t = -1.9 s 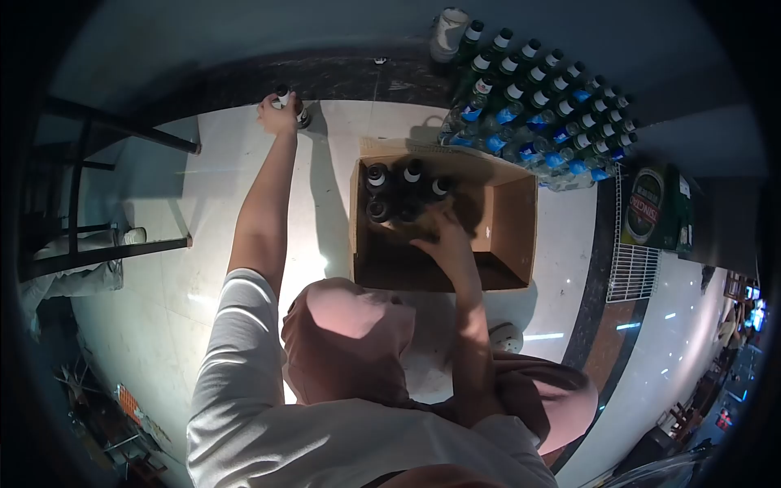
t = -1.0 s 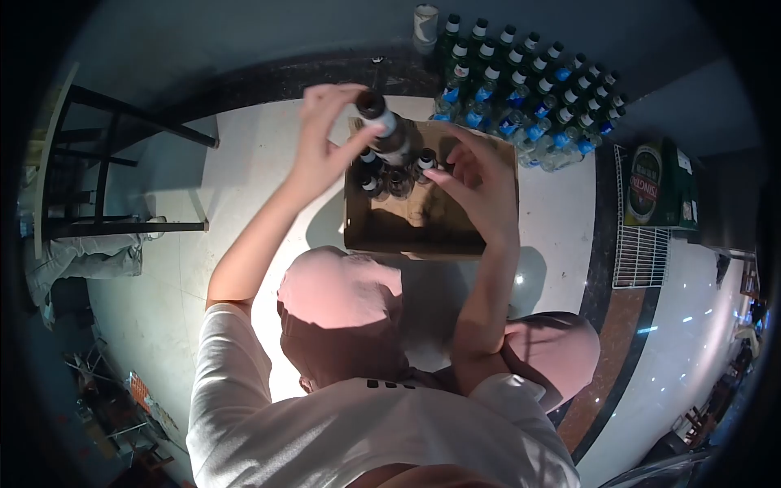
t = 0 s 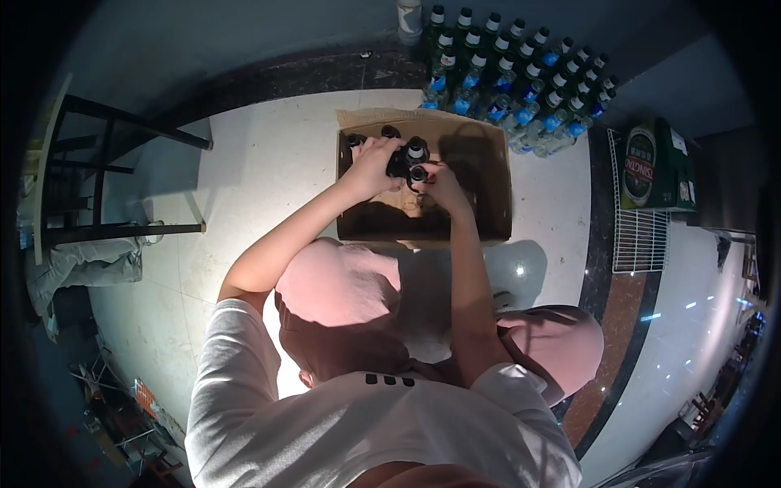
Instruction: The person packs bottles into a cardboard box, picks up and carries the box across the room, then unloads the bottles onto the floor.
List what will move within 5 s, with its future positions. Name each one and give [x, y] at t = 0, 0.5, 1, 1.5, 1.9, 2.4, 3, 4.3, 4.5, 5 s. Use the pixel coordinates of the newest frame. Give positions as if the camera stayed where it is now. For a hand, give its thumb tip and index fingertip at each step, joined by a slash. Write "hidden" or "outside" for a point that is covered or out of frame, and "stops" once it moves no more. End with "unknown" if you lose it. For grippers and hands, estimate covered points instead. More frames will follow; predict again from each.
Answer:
clear glass bottle with blue label: [432, 99] [432, 99] [430, 101] [425, 98] [411, 74] [445, 127] [454, 144] [424, 138] [433, 155] [433, 155]
clear glass bottle with blue label: [461, 106] [461, 106] [461, 106] [461, 106] [461, 106] [461, 106] [461, 106] [462, 104] [460, 102] [505, 98]
left hand: [400, 180]/[403, 145] [400, 175]/[397, 149] [437, 104]/[421, 91] [431, 93]/[418, 82] [421, 35]/[400, 22] [461, 85]/[442, 67] [460, 140]/[445, 126] [446, 140]/[432, 108] [447, 134]/[432, 102] [468, 127]/[453, 99]
right hand: [413, 188]/[412, 175] [419, 181]/[422, 163] [464, 146]/[460, 137] [452, 118]/[450, 103] [421, 69]/[426, 42] [455, 114]/[458, 92] [452, 149]/[450, 132] [457, 102]/[470, 98] [464, 93]/[475, 88] [527, 70]/[535, 59]

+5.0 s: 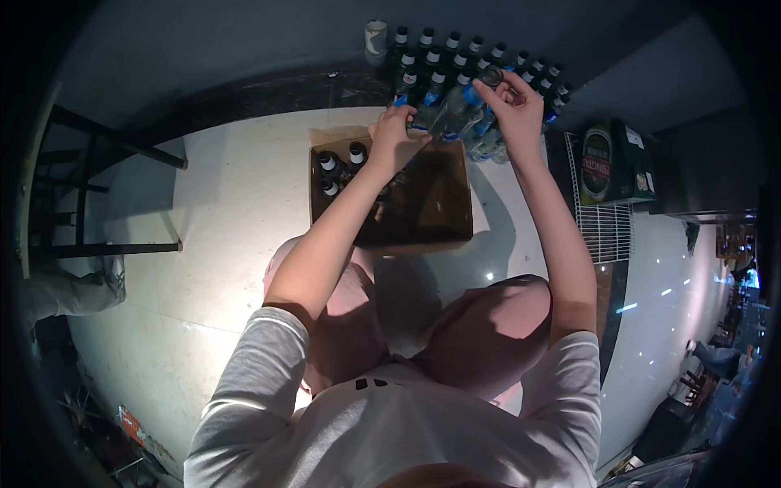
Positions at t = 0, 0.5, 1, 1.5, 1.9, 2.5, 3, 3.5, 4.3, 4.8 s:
clear glass bottle with blue label: [459, 112] [441, 162] stops
clear glass bottle with blue label: [457, 127] [457, 127] [457, 127] [453, 126] [453, 123] [458, 101] [435, 125] [424, 154] [405, 186] [406, 188]
left hand: [428, 139]/[414, 115] [438, 155]/[429, 132] [432, 151]/[423, 131] [425, 151]/[417, 132] [419, 146]/[412, 129] [430, 114]/[416, 90] [439, 126]/[438, 96] [420, 147]/[414, 132] [388, 177]/[390, 156] [398, 178]/[401, 157]
right hand: [477, 87]/[485, 76] [446, 154]/[448, 144] [442, 161]/[442, 151] [451, 120]/[467, 117] [450, 120]/[458, 116] [469, 76]/[485, 66] [435, 108]/[443, 95] [427, 137]/[446, 136] [408, 189]/[408, 171] [423, 182]/[416, 154]

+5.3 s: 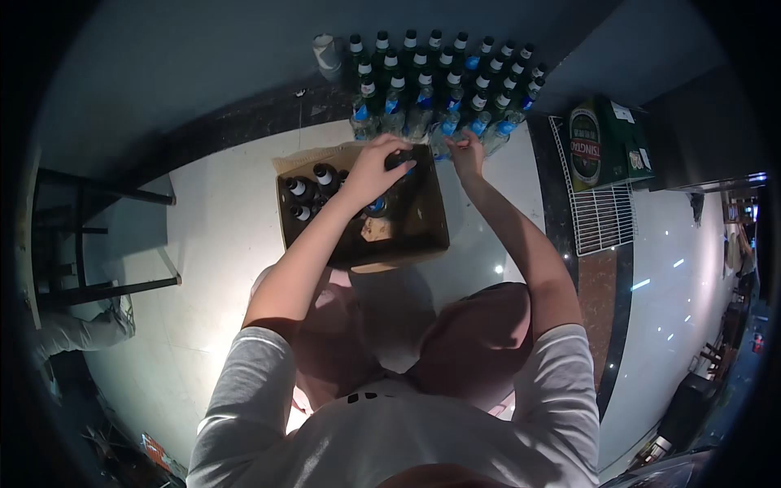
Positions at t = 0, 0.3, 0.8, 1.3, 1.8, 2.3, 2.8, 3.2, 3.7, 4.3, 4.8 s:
clear glass bottle with blue label: [442, 139] [441, 138] [457, 136] [411, 184] [407, 192] [413, 192] stops
clear glass bottle with blue label: [476, 129] [476, 129] [476, 129] [476, 129] [476, 129] [476, 129] [476, 129] [464, 139] [450, 147] [389, 224] [413, 224]
left hand: [411, 166]/[409, 151] [394, 164]/[390, 152] [396, 159]/[392, 150] [389, 172]/[385, 157] [376, 192]/[375, 171] [385, 193]/[384, 172] [421, 171]/[419, 158] [398, 165]/[395, 155] [375, 145]/[373, 134] [370, 145]/[368, 132] [397, 172]/[395, 159]
right hand: [444, 139]/[458, 133] [441, 125]/[452, 120] [455, 111]/[467, 109] [416, 145]/[441, 158] [407, 199]/[407, 183] [423, 193]/[422, 177] [471, 136]/[484, 131] [466, 126]/[476, 121] [477, 112]/[490, 119] [394, 223]/[386, 205] [424, 233]/[414, 220]

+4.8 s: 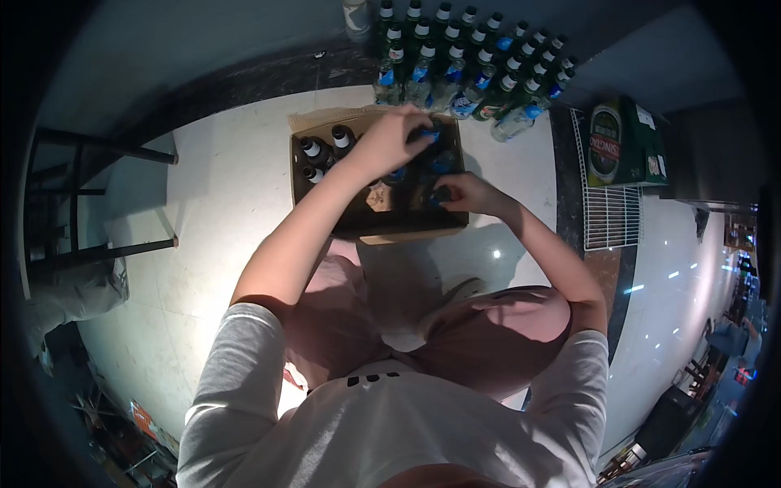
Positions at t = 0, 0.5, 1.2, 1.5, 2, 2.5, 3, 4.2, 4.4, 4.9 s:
clear glass bottle with blue label: [516, 122] [516, 122] [525, 118] [505, 96] [418, 141] [407, 173] [406, 201] [394, 195] [386, 190] [391, 188]
clear glass bottle with blue label: [387, 85] [387, 85] [387, 85] [387, 85] [387, 85] [387, 85] [387, 85] [388, 86] [388, 86] [379, 108]
left hand: [429, 140]/[429, 126] [483, 172]/[485, 159] [482, 155]/[483, 143] [482, 143]/[485, 128] [418, 151]/[413, 108] [400, 177]/[403, 132] [393, 213]/[413, 160] [394, 79]/[381, 68] [388, 66]/[371, 57] [350, 83]/[341, 60]
right hand: [446, 207]/[437, 192] [492, 162]/[492, 153] [525, 112]/[531, 111] [534, 101]/[544, 100] [439, 146]/[475, 146] [401, 173]/[404, 145] [414, 209]/[395, 196] [401, 227]/[393, 211] [402, 214]/[380, 198] [405, 218]/[409, 207]

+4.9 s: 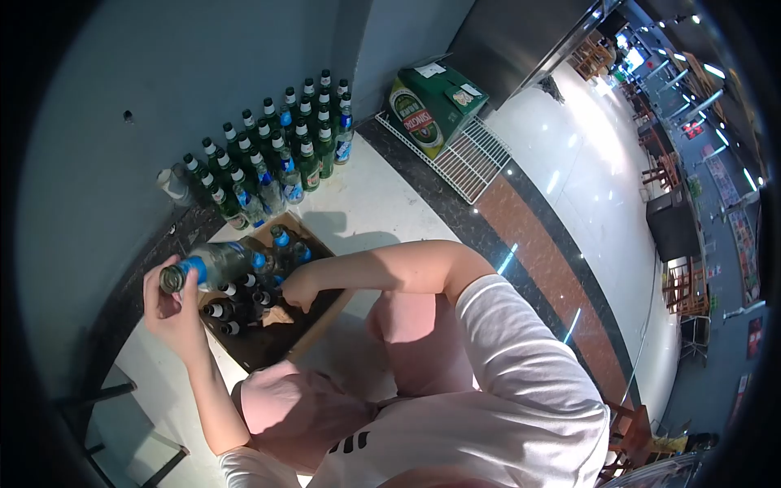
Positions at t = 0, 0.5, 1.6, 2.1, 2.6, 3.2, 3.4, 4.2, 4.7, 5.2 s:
clear glass bottle with blue label: [287, 296] [301, 297] [296, 296] [303, 298] stops
clear glass bottle with blue label: [216, 265] [254, 312] [278, 313] stops
clear glass bottle with blue label: [249, 203] [249, 203] [249, 203] [249, 203] [251, 210] [177, 214] [168, 293] [258, 336] [264, 338] [266, 339]
left hand: [186, 268]/[171, 258] [253, 315]/[238, 300] [286, 321]/[274, 304] [251, 232]/[245, 234] [245, 190]/[230, 191] [158, 210]/[145, 207] [143, 284]/[128, 281] [256, 341]/[252, 330] [263, 351]/[262, 335] [238, 333]/[217, 306]
right hand: [309, 310]/[306, 300] [307, 312]/[301, 305] [297, 310]/[294, 296] [260, 257]/[271, 253] [280, 254]/[290, 247] [244, 241]/[251, 236] [231, 252]/[237, 247] [247, 270]/[247, 265] [262, 240]/[264, 235] [257, 184]/[268, 168]

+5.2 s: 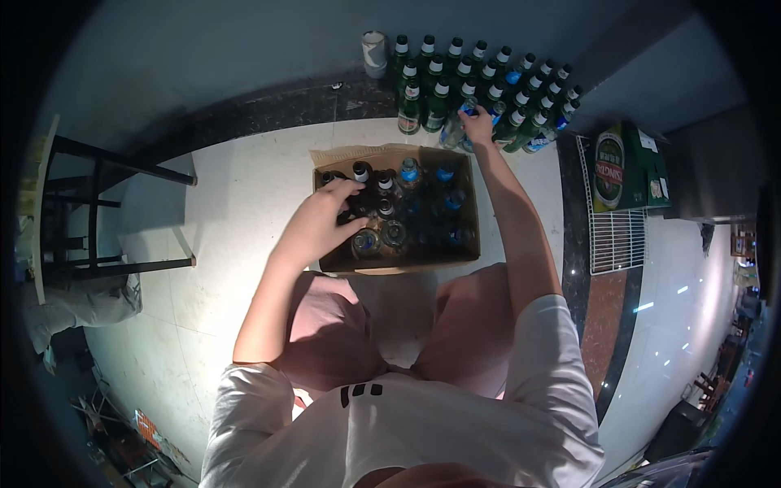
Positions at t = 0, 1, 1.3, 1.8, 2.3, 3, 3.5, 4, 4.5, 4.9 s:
clear glass bottle with blue label: [459, 127] [362, 147] [331, 206] [321, 205] [325, 217] [322, 224] [333, 236] [343, 238] [332, 240] [334, 241]
left hand: [360, 227]/[360, 190] [340, 175]/[324, 140] [339, 204]/[328, 166] [320, 193]/[305, 183] [324, 202]/[308, 200] [323, 218]/[315, 211] [337, 239]/[337, 228] [339, 243]/[346, 230] [325, 248]/[332, 231] [307, 214]/[309, 212]
right hand: [456, 111]/[473, 106] [360, 127]/[372, 100] [328, 208]/[328, 178] [352, 225]/[354, 194] [371, 255]/[367, 236] [366, 252]/[360, 241] [373, 261]/[365, 249] [374, 263]/[371, 248] [373, 267]/[368, 247] [444, 174]/[459, 183]

